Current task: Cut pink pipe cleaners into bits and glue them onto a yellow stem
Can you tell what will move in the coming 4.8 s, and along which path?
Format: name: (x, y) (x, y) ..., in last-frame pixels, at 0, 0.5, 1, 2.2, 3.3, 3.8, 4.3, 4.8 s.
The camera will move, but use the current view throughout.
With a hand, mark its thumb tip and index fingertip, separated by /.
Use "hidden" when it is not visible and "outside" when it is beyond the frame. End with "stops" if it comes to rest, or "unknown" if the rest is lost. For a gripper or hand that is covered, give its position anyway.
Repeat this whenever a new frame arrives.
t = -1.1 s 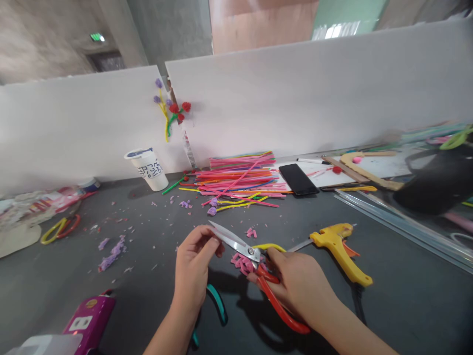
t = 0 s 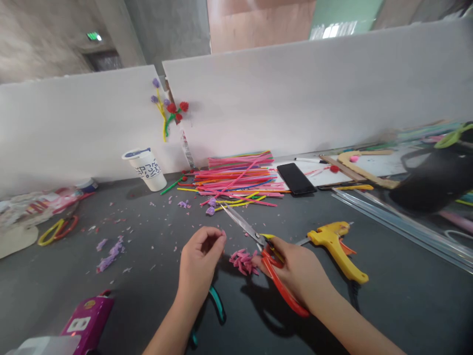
red and yellow handled scissors: (265, 248) (270, 239) (264, 251) (277, 221) (269, 237) (262, 256) (258, 262) (257, 263)
small pink pipe cleaner piece: (222, 234) (257, 263) (236, 243) hidden hidden hidden hidden hidden
small pink pipe cleaner piece: hidden hidden hidden hidden (264, 258) (216, 231) stops
left hand: (226, 236)/(224, 238) (259, 265)/(259, 276) (238, 247)/(236, 252) (257, 231)/(256, 235) (271, 262)/(265, 266) (221, 235)/(219, 238) (217, 237)/(218, 237) (216, 235)/(218, 237)
right hand: (258, 257)/(266, 257) (256, 256)/(255, 257) (253, 266)/(254, 267) (280, 230)/(284, 233) (266, 256)/(270, 258) (257, 278)/(269, 270) (254, 280)/(263, 273) (252, 286)/(260, 266)

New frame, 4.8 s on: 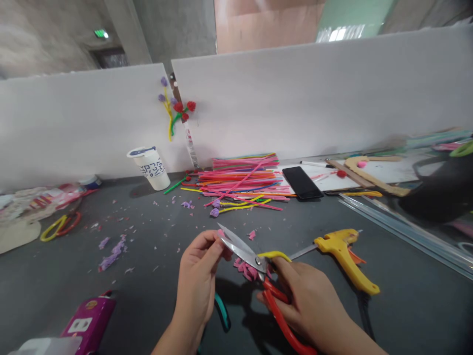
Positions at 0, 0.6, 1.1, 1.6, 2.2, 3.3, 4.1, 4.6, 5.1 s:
red and yellow handled scissors: (263, 269) (262, 271) (262, 272) (261, 272) (271, 257) (271, 253) (260, 269) stops
small pink pipe cleaner piece: (221, 234) (221, 235) (219, 234) (218, 233) (245, 251) (247, 253) (220, 234) stops
left hand: (223, 239)/(226, 242) (223, 241)/(225, 243) (223, 241)/(224, 242) (222, 239)/(224, 239) (249, 254)/(250, 262) (254, 258)/(253, 262) (225, 241)/(225, 243) stops
right hand: (258, 292)/(266, 271) (259, 292)/(267, 275) (259, 292)/(268, 279) (259, 292)/(269, 281) (262, 269)/(271, 278) (261, 276)/(273, 272) (254, 294)/(267, 275) (255, 292)/(269, 278) (256, 288)/(269, 279)

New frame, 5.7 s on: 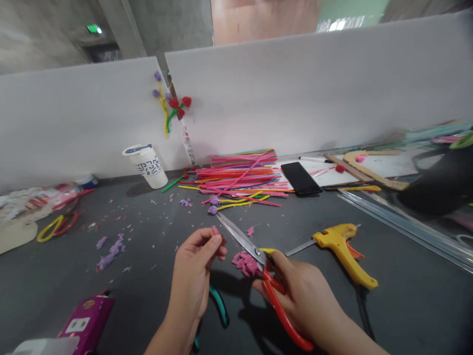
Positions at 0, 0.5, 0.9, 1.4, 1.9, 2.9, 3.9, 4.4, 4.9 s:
red and yellow handled scissors: (264, 261) (259, 264) (259, 264) (261, 263) (271, 243) (258, 263) stops
small pink pipe cleaner piece: (215, 231) (216, 235) (216, 235) (218, 234) (258, 263) (221, 236) (216, 235) (215, 234) (220, 236)
left hand: (222, 236)/(221, 236) (220, 238)/(220, 238) (219, 240)/(220, 237) (222, 239)/(222, 238) (255, 269)/(262, 279) (228, 244)/(226, 245) (224, 242)/(224, 242) stops
right hand: (254, 280)/(270, 277) (252, 284)/(267, 274) (253, 284)/(267, 272) (255, 278)/(271, 277) (262, 262)/(267, 268) (253, 292)/(267, 277) (250, 286)/(265, 277) stops

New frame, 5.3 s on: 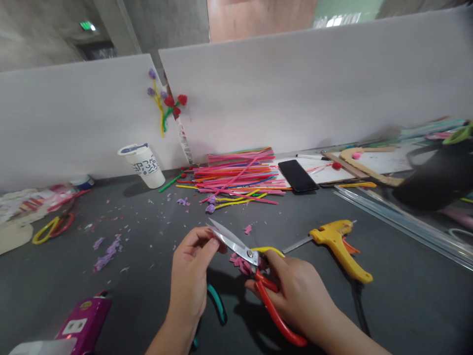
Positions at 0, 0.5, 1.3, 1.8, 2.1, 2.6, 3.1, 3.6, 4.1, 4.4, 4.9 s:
red and yellow handled scissors: (256, 262) (255, 264) (255, 263) (261, 256) (273, 238) (274, 243) (270, 247) (256, 260) stops
small pink pipe cleaner piece: (212, 232) (211, 232) (213, 232) (222, 237) (257, 263) (263, 273) (258, 265) (220, 235) (214, 233) stops
left hand: (217, 239)/(218, 239) (218, 238)/(219, 238) (218, 238)/(219, 239) (226, 241)/(227, 241) (260, 266)/(258, 272) (266, 274)/(268, 281) (262, 271)/(259, 276) (224, 239)/(224, 238) (219, 239)/(220, 236) stops
right hand: (248, 281)/(263, 270) (248, 281)/(263, 272) (249, 282)/(264, 273) (254, 268)/(265, 273) (257, 256)/(260, 261) (262, 261)/(259, 266) (257, 264)/(263, 267) (249, 286)/(264, 273) (248, 287)/(263, 275) (251, 283)/(264, 274) (249, 279)/(263, 274)

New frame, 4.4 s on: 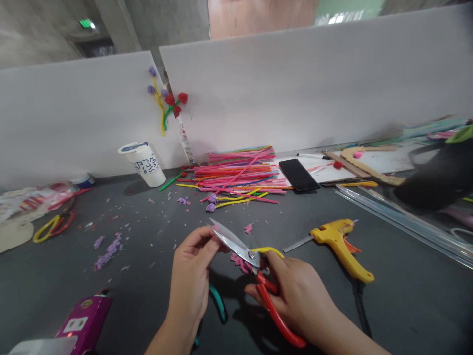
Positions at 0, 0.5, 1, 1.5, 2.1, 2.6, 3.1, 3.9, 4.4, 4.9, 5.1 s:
red and yellow handled scissors: (257, 262) (257, 263) (257, 262) (258, 261) (258, 262) (257, 263) (264, 256) (284, 226) (280, 226) (282, 222) (289, 220)
small pink pipe cleaner piece: hidden hidden hidden hidden hidden hidden hidden (251, 229) (250, 228) (242, 222) (232, 241)
left hand: (220, 236)/(221, 234) (220, 235)/(220, 233) (220, 235)/(221, 231) (218, 235)/(218, 230) (218, 235)/(219, 232) (218, 235)/(219, 233) (219, 234)/(219, 231) (225, 243)/(228, 241) (250, 225)/(250, 223) (248, 219)/(245, 212) (231, 233)/(233, 231)
right hand: (251, 282)/(264, 273) (250, 278)/(264, 273) (249, 279)/(265, 273) (249, 280)/(266, 274) (249, 281)/(264, 272) (249, 280)/(265, 273) (252, 272)/(268, 274) (277, 237)/(281, 242) (283, 241)/(285, 240) (279, 237)/(282, 235) (284, 232)/(284, 234)

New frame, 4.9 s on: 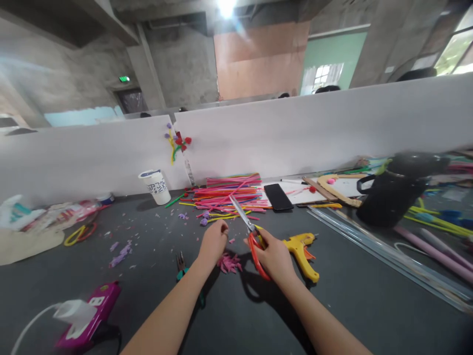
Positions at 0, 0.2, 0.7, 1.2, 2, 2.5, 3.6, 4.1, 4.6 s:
red and yellow handled scissors: (252, 231) (257, 229) (254, 242) (251, 242) (247, 242) (252, 244) (252, 242) (221, 278) (254, 284)
small pink pipe cleaner piece: (225, 232) (215, 244) (222, 266) (216, 277) hidden hidden hidden hidden hidden
white charger with cable: (75, 313) (75, 313) (75, 313) (75, 313) (75, 313) (72, 309) outside outside outside
left hand: (231, 230)/(230, 225) (216, 239)/(218, 237) (225, 264)/(224, 269) (218, 278)/(217, 292) (62, 350)/(64, 333) (80, 309)/(65, 312) (8, 335)/(29, 321) unknown
right hand: (248, 240)/(253, 241) (251, 237)/(255, 241) (242, 252)/(248, 258) unknown

